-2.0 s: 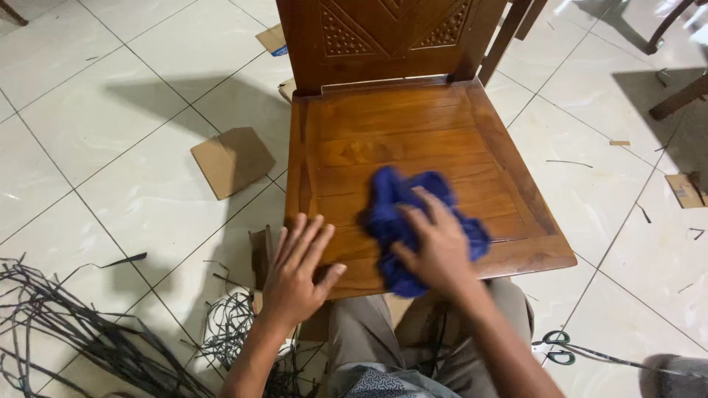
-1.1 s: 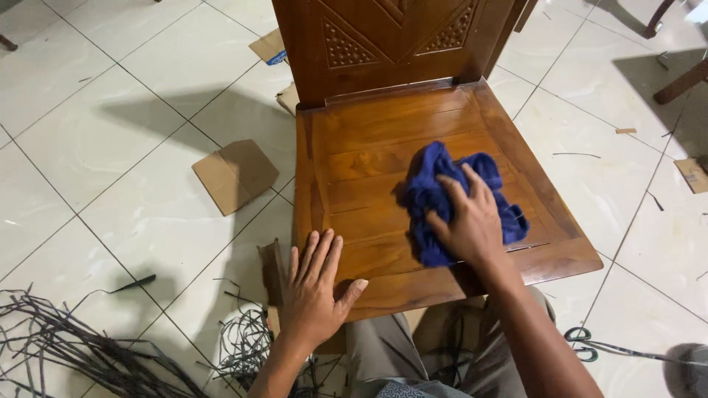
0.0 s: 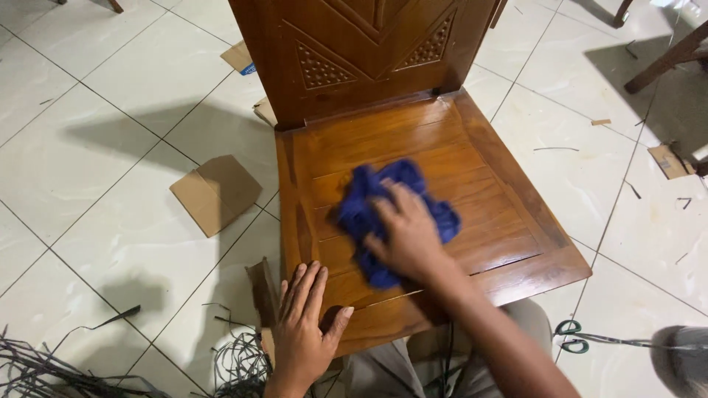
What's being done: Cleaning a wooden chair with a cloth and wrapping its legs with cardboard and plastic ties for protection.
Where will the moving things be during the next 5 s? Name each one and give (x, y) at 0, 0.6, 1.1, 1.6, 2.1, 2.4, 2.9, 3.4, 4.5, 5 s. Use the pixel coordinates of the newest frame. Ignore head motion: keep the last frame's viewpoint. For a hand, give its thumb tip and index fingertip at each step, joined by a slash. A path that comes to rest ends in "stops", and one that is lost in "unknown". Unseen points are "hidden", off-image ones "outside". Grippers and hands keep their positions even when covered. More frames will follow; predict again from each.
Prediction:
blue cloth: (393, 219) (444, 178) (473, 165) (469, 142) (399, 157) (414, 153) (350, 177) (333, 189) (484, 162) (488, 256)
left hand: (349, 310)/(324, 270) (356, 304)/(330, 266) (394, 228)/(378, 194) (396, 219)/(381, 188) (387, 210)/(367, 187) (356, 204)/(327, 181) (324, 197)/(300, 183) (325, 196)/(288, 182) (373, 215)/(342, 188) (371, 211)/(342, 187)
right hand: (369, 234)/(373, 198) (419, 186)/(427, 151) (447, 173)/(455, 141) (446, 149)/(455, 120) (378, 172)/(380, 139) (394, 169)/(387, 137) (337, 199)/(326, 170) (321, 216)/(308, 190) (474, 172)/(477, 139) (482, 277)/(468, 243)

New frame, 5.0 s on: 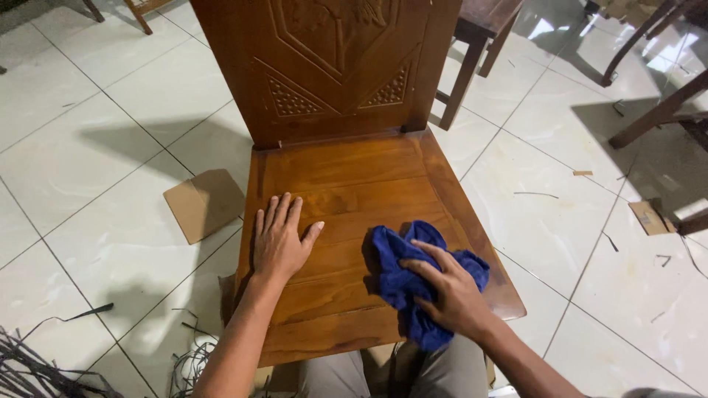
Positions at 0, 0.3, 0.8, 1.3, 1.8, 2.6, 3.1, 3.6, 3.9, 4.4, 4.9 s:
blue cloth: (423, 279) (413, 179) (415, 63) (401, 45) (343, 57) (277, 99) (259, 50) (283, 41) (293, 30) (310, 24) (318, 39)
left hand: (320, 224)/(297, 198) (333, 198)/(321, 174) (343, 166)/(328, 145) (343, 168)/(330, 148) (343, 175)/(328, 153) stops
right hand: (417, 299)/(403, 263) (402, 193)/(395, 160) (396, 85)/(399, 60) (371, 71)/(378, 45) (318, 73)/(310, 59) (275, 125)/(244, 115) (241, 68)/(215, 55) (259, 59)/(241, 44) (267, 47)/(256, 33) (283, 51)/(279, 12) (291, 56)/(290, 27)

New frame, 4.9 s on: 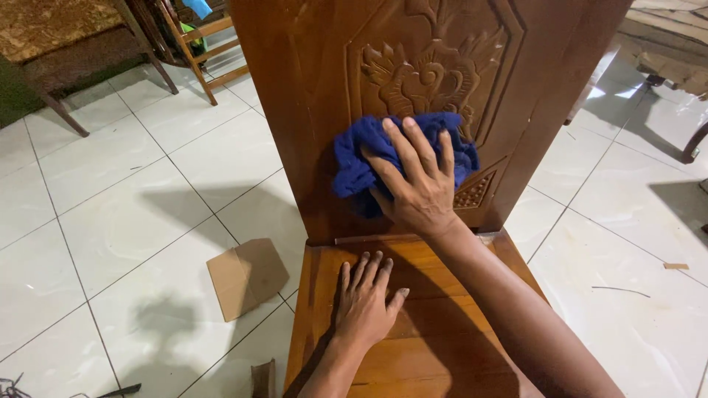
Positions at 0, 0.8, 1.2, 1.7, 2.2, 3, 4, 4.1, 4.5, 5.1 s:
blue cloth: (400, 159) (392, 117) (421, 124) (450, 144) (463, 116) (454, 104) (486, 139) (478, 160) (496, 114) (497, 96)
right hand: (366, 175)/(369, 146) (351, 130)/(350, 101) (380, 138)/(381, 113) (415, 156)/(418, 134) (423, 122)/(442, 91) (414, 106)/(444, 77) (452, 148)/(486, 108) (442, 170)/(470, 139) (458, 120)/(495, 82) (474, 77)/(513, 40)

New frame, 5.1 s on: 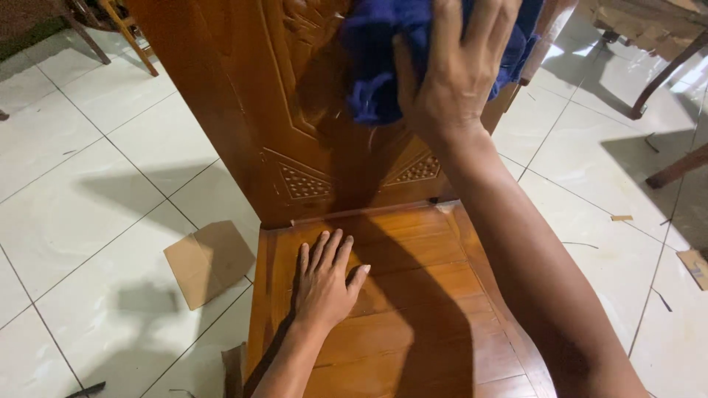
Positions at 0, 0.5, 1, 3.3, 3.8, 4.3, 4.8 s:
blue cloth: (426, 50) (408, 59) (398, 24) hidden outside (442, 112) (411, 234)
left hand: (366, 266)/(349, 238) (364, 265)/(347, 237) (362, 263)/(343, 237) (359, 290)/(343, 259) (352, 287)/(340, 260) (362, 263)/(348, 235) (356, 272)/(345, 249)
right hand: (402, 30)/outside (370, 48)/(387, 2) (357, 12)/outside unknown

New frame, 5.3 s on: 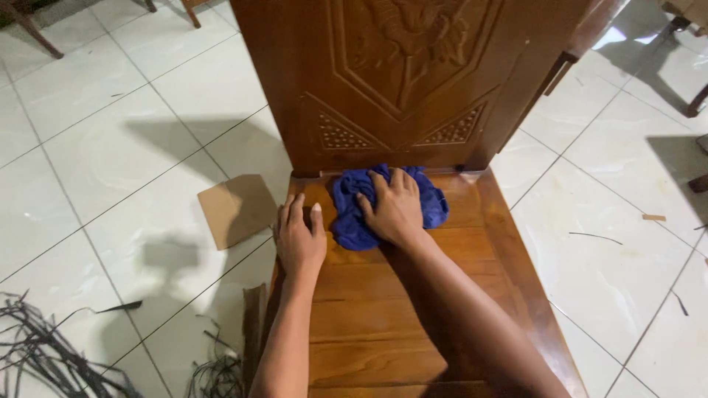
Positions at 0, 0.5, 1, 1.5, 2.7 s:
blue cloth: (385, 206) (311, 297) (473, 292) (484, 381) (540, 387)
left hand: (316, 206)/(301, 194) (288, 222)/(290, 209) (371, 365)/(365, 324) outside/(317, 371) outside/(390, 386)
right hand: (362, 199)/(372, 174) (287, 315)/(288, 278) (444, 289)/(460, 258) (453, 375)/(470, 341) (515, 379)/(539, 348)

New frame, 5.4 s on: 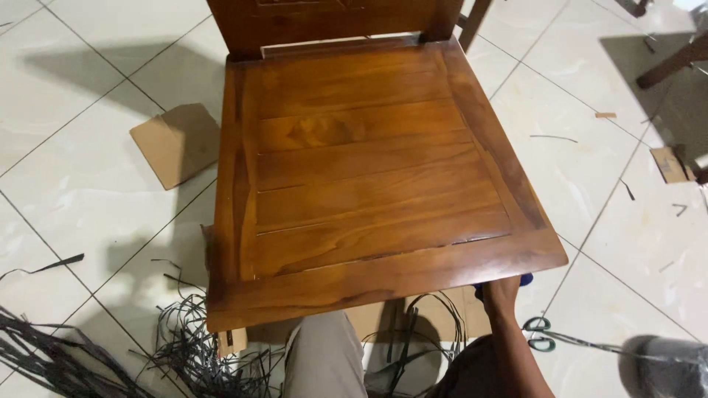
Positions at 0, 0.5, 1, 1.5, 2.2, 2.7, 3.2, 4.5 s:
blue cloth: (506, 283) (502, 284) (496, 275) (527, 372) stops
carved wooden chair: (363, 138) (363, 138) (363, 138) (353, 132) (376, 122) (393, 124) (376, 133) (397, 136)
looped bunch of black plastic ties: (426, 337) (426, 337) (426, 337) (426, 337) (426, 337) (426, 337) (426, 337) (462, 338)
right hand: (474, 260)/(481, 252) (475, 268)/(474, 261) (483, 274)/(488, 250) (472, 245)/(493, 226) (482, 209)/(509, 191) (496, 187)/(523, 169) (438, 243)/(438, 228) (446, 371)/(449, 360)

